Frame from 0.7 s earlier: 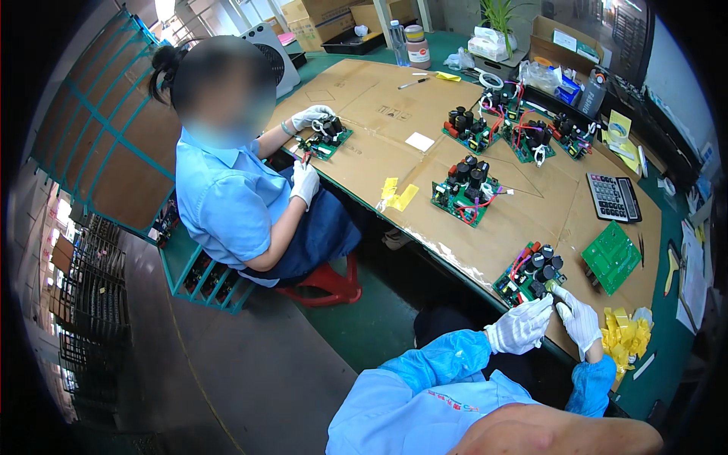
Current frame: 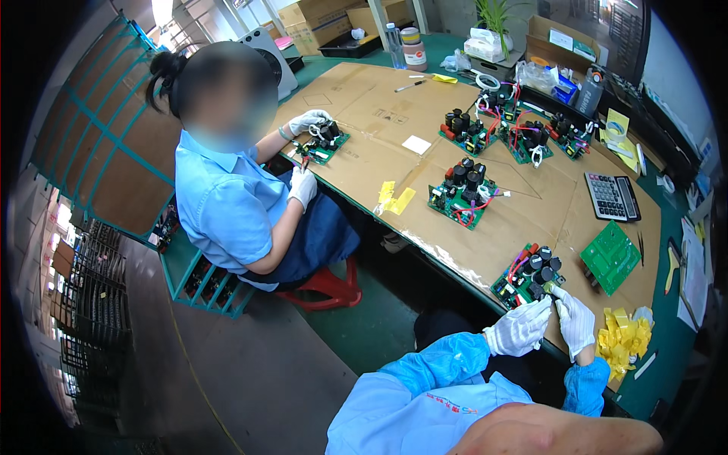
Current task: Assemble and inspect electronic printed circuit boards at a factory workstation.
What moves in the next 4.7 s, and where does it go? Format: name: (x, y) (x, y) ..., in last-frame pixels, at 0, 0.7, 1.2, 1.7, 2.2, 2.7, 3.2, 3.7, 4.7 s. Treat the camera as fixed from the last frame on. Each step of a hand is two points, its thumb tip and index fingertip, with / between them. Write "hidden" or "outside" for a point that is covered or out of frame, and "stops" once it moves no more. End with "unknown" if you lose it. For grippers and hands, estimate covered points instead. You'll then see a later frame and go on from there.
small strip of yellow tape: (549, 287) (548, 288) (546, 288) (546, 287) (547, 288) (547, 285) (547, 284) (629, 286) (616, 356)
right hand: (560, 303)/(556, 292) (560, 303)/(556, 290) (559, 303)/(555, 290) (559, 302)/(555, 291) (559, 302)/(555, 291) (556, 302)/(553, 291) (554, 304)/(553, 289) (630, 312)/(634, 294) (613, 366)/(623, 353)

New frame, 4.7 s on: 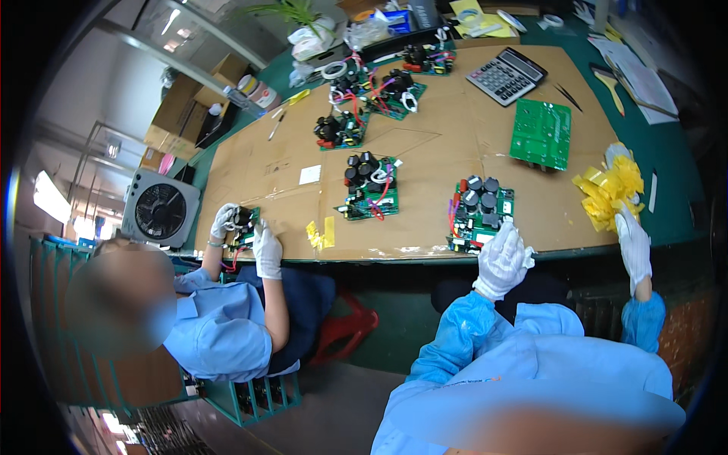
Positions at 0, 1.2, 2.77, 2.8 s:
left hand: (529, 250)/(524, 242) (508, 264)/(511, 212) (507, 245)/(514, 204) (507, 243)/(514, 201)
right hand: (624, 219)/(625, 201) (534, 197)/(533, 183) stops

